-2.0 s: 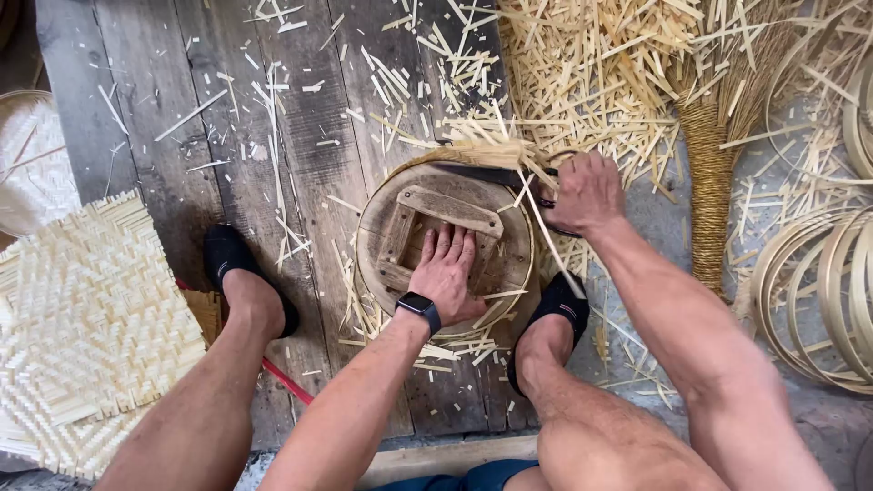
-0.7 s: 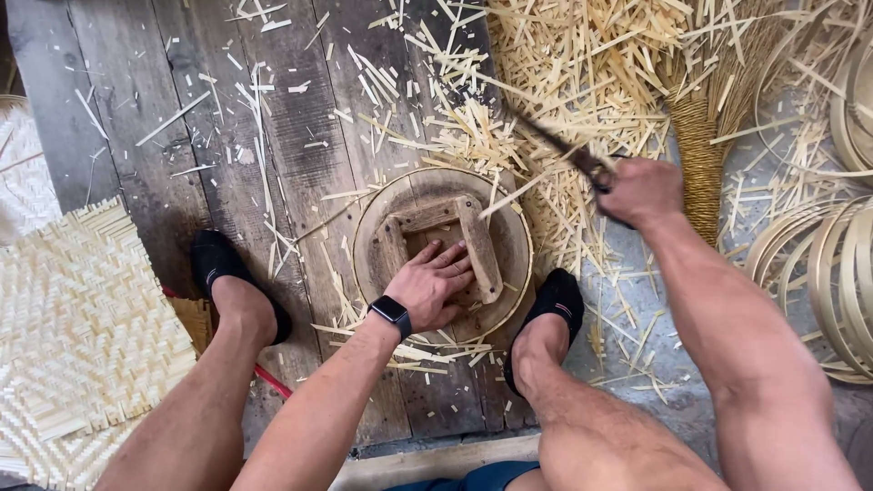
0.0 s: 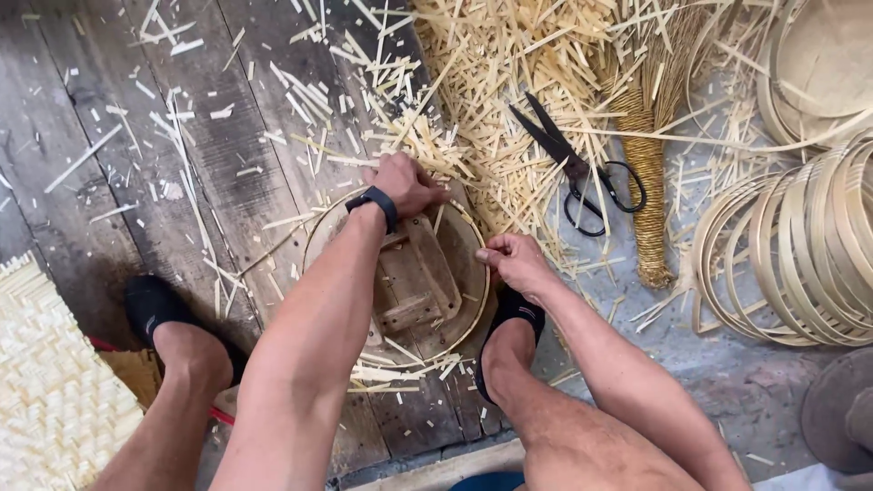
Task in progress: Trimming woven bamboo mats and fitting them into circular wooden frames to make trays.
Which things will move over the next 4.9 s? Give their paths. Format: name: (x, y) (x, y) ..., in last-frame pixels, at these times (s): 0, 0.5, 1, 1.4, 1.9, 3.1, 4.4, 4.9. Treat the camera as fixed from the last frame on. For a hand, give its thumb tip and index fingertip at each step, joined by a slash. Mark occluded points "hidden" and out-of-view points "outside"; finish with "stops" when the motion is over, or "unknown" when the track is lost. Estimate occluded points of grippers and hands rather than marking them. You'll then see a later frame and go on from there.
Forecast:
round wooden mold with square handle: (402, 276) (396, 276) (401, 252) (400, 244) (399, 240) (401, 263) hidden (297, 273)
round woven bamboo tray: (398, 278) (396, 277) (401, 254) (398, 247) (378, 223) outside hidden hidden
woven bamboo mat: (41, 375) (41, 375) (41, 375) (41, 375) (41, 375) outside (334, 256) (356, 265)
left hand: (449, 196)/(431, 192) (332, 216)/(320, 216) (339, 310)/(330, 305) (353, 319)/(344, 318) (349, 336)/(308, 296) (81, 372)/(76, 378) (257, 293)/(252, 291) (341, 349)/(330, 348)
right hand: (477, 254)/(482, 254) (473, 286)/(482, 282) (487, 258)/(495, 243) (484, 267)/(491, 265) (394, 256)/(384, 232) (482, 224)/(445, 217) (354, 317)/(326, 275) (357, 326)/(326, 282)

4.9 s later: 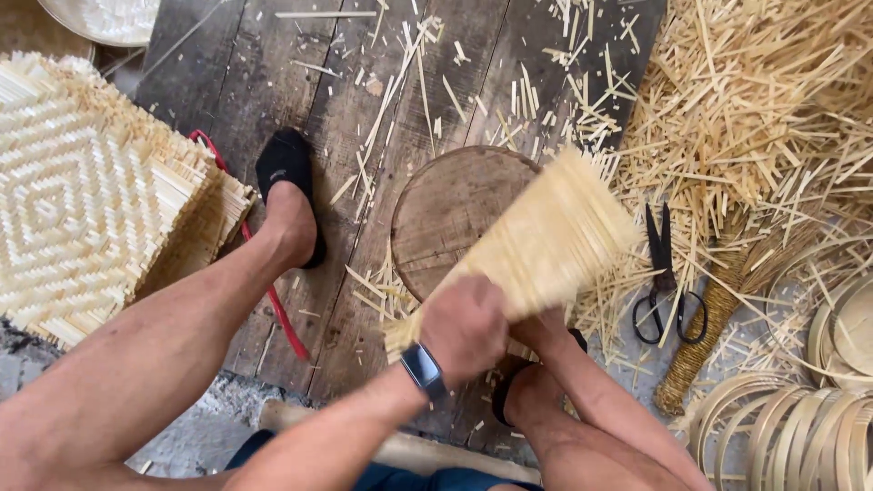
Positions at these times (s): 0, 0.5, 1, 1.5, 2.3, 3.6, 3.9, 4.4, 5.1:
woven bamboo mat: (525, 252) (477, 237) (448, 207) (499, 232) stops
bamboo hoop: hidden hidden outside outside outside (674, 280) (674, 275) (617, 353) (594, 292)
left hand: (495, 311)/(494, 304) (393, 229)/(378, 232) (389, 211)/(370, 203) (700, 299)/(727, 233) (610, 295)/(569, 377) (449, 196)/(473, 259) (470, 205)/(467, 278) (480, 219)/(464, 274) (450, 173)/(470, 204)
right hand: (478, 299)/(487, 249) (562, 291)/(587, 254) outside outside (573, 370)/(643, 396) outside/(828, 328) outside/(821, 327) (830, 291)/(809, 332) (785, 306)/(735, 270)

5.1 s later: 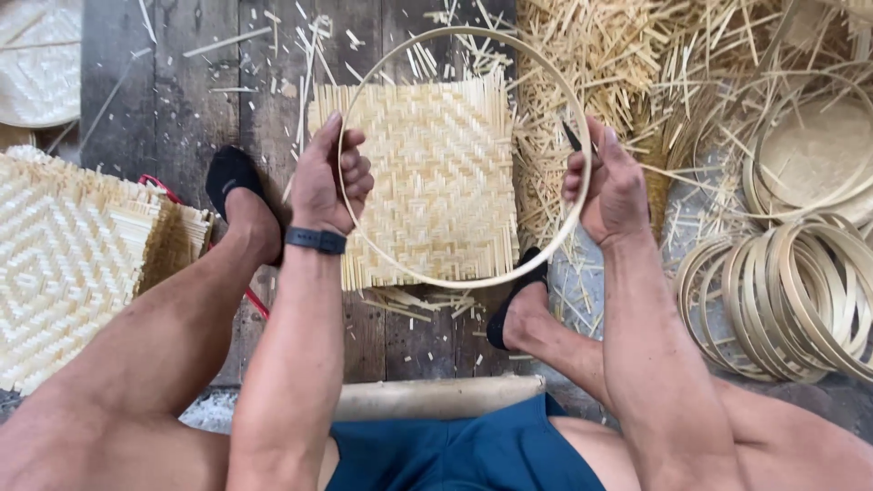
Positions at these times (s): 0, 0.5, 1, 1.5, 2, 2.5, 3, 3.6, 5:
bamboo hoop: (464, 157) (404, 156) (402, 175) (409, 181) (413, 191) (417, 176) (414, 174) (417, 181) (438, 181)
left hand: (335, 117)/(361, 138) (294, 156)/(306, 154) (322, 191)/(309, 186) (328, 206)/(321, 201) (333, 207)/(320, 205) (381, 134)/(368, 116) (405, 109)/(411, 113) (375, 92)/(373, 107) (288, 119)/(337, 117)
right hand: (603, 130)/(571, 125) (498, 156)/(504, 131) (483, 179)/(488, 158) (488, 177)/(498, 172) (490, 177)/(499, 173) (401, 241)/(414, 195) (412, 163)/(413, 130) (491, 123)/(488, 132) (578, 154)/(533, 150)

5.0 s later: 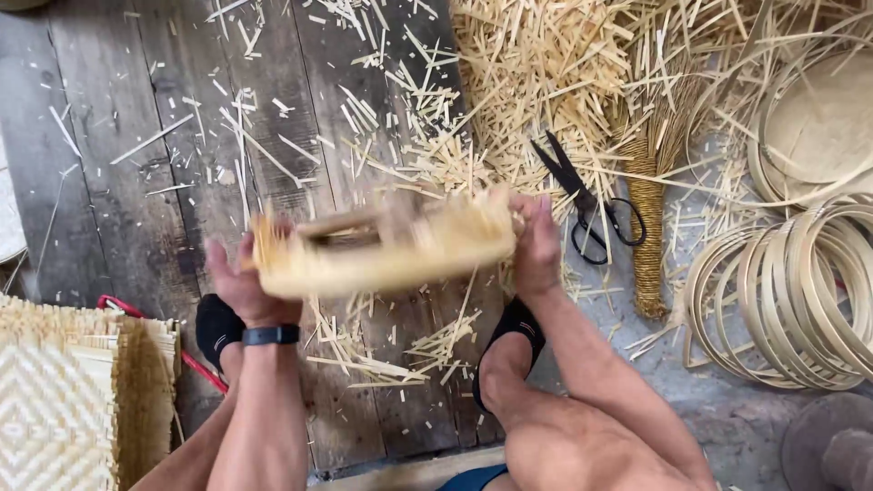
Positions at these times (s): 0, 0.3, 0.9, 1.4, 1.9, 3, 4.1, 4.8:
black scissors: (585, 202) (585, 202) (580, 230) (544, 273) (502, 214) (506, 219) (506, 218) (487, 207)
round wooden mold with square handle: (382, 229) (416, 254) (407, 252) (400, 260) (403, 255) (406, 272) (399, 277) (404, 266)
woven bamboo mat: (386, 262) (416, 255) (408, 253) (401, 260) (403, 256) (403, 272) (396, 277) (401, 266)
bamboo hoop: (386, 270) (416, 254) (407, 251) (400, 260) (403, 255) (406, 271) (399, 276) (404, 265)
left hand: (219, 235)/(270, 216) (313, 231)/(324, 228) (461, 273)/(417, 222) (454, 277)/(422, 224) (454, 277)/(431, 221) (433, 328)/(440, 261) (408, 330)/(431, 276) (456, 292)/(429, 229)
right hand: (547, 203)/(496, 199) (524, 235)/(496, 224) (579, 273)/(588, 261) (537, 293)/(570, 295) (515, 231)/(547, 222) (537, 225)/(548, 229) (548, 234)/(552, 226) (509, 219)/(523, 210)

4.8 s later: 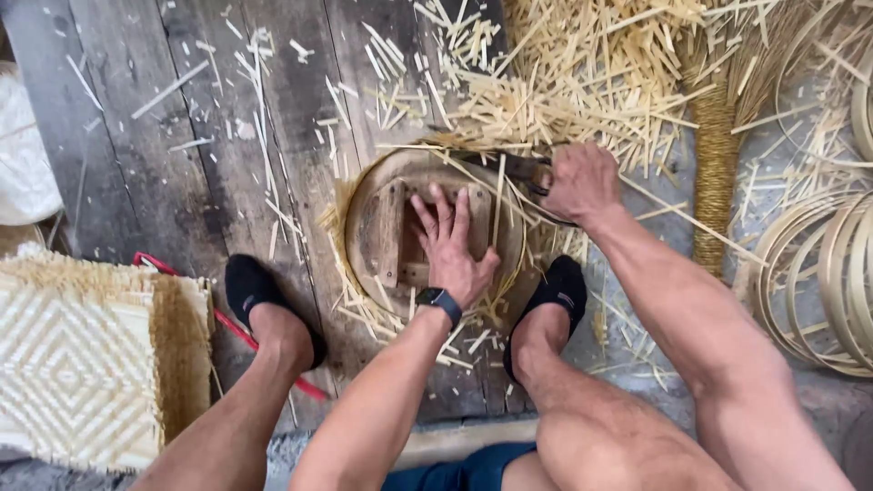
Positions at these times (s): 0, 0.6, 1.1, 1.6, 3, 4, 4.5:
black scissors: (525, 169) (558, 185) (553, 181) (557, 176) (530, 178) (623, 162) (623, 162)
round wooden mold with square handle: (434, 236) (432, 239) (435, 237) (429, 229) (439, 250) (453, 249) (444, 250)
woven bamboo mat: (431, 236) (432, 239) (436, 237) (430, 229) (439, 249) (455, 247) (444, 249)
bamboo hoop: (434, 236) (432, 239) (436, 237) (430, 229) (439, 249) (455, 247) (444, 249)
left hand: (490, 264)/(461, 197) (460, 295)/(485, 233) (481, 299)/(464, 232) (478, 284)/(460, 219) (441, 320)/(464, 280) (480, 156)/(460, 155) (372, 205)/(364, 208)
right hand: (550, 182)/(566, 171) (585, 193)/(604, 185) (587, 188)/(602, 183) (587, 183)/(600, 177) (562, 186)/(580, 191) (524, 225)/(531, 229) (527, 254)/(532, 249)

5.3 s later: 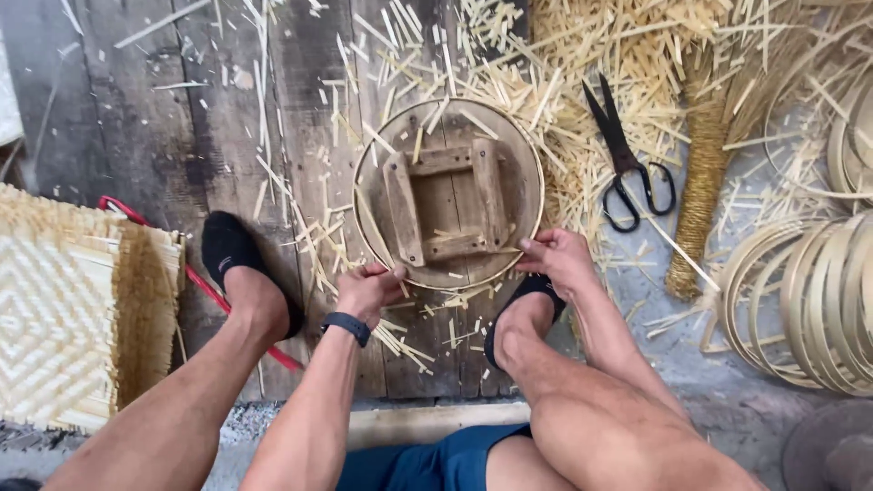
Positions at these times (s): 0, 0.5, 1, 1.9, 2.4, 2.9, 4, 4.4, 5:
round wooden mold with square handle: (447, 194) (447, 202) (540, 217) (462, 212) (419, 201) (414, 199) (414, 199) hidden hidden
woven bamboo mat: (447, 194) (447, 202) (367, 188) hidden hidden hidden hidden hidden hidden
bamboo hoop: (447, 194) (447, 202) (367, 188) hidden hidden hidden hidden hidden hidden
woven bamboo mat: (48, 314) (48, 314) (48, 314) (36, 340) (12, 316) (181, 99) outside (332, 202) (438, 192)
woven bamboo mat: hidden hidden hidden hidden hidden (251, 123) (69, 245) (45, 263) (45, 263)
left hand: (399, 269)/(384, 269) (377, 238)/(369, 245) (279, 228)/(291, 227) (171, 327)/(137, 325) (101, 298)/(101, 307) (194, 187)/(172, 179) outside (150, 105)/(157, 126) (358, 207)/(342, 209)
right hand: (525, 241)/(530, 240) (477, 219)/(491, 184) (605, 233)/(559, 201) (559, 195)/(518, 183) (505, 244)/(483, 225) (515, 234)/(502, 233) (537, 225)/(528, 222) (571, 238)/(552, 144) (471, 233)/(492, 179)

